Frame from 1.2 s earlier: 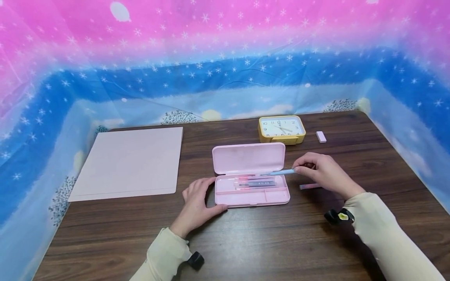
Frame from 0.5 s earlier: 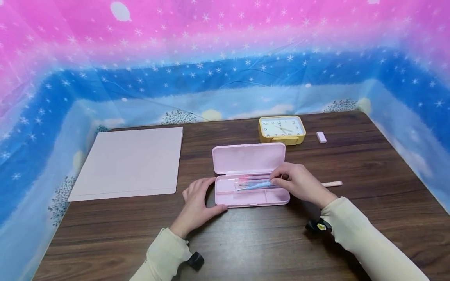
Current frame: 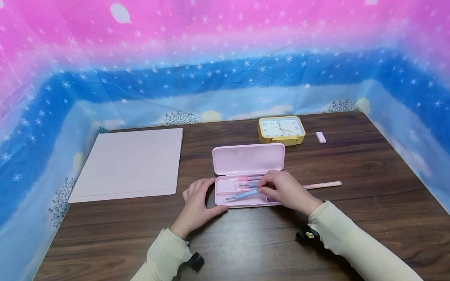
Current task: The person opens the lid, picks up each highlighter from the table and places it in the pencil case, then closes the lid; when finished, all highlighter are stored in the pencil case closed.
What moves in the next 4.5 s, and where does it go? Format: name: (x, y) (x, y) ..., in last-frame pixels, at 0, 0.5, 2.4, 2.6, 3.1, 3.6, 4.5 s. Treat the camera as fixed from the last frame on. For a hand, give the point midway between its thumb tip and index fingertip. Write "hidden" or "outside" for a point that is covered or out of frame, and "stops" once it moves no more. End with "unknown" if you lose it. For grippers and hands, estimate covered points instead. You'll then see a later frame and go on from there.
peach highlighter: (321, 186) (321, 186) (321, 184) (321, 184) (321, 183) (319, 176) (260, 177)
right hand: (253, 188) (256, 184) (328, 180) (327, 181) (329, 181) (328, 176) (274, 174)

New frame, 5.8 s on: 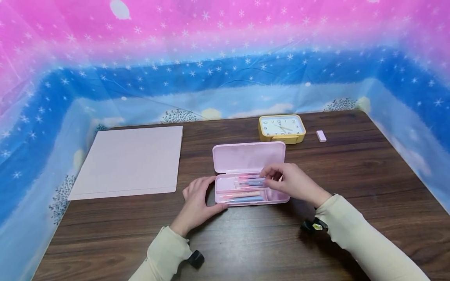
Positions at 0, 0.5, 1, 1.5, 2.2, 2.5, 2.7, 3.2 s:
pink pencil case: (251, 177) (251, 177) (251, 177) (251, 178) (252, 187) stops
right hand: (258, 178) (273, 152) (276, 145) (278, 149) (279, 178) (276, 180) stops

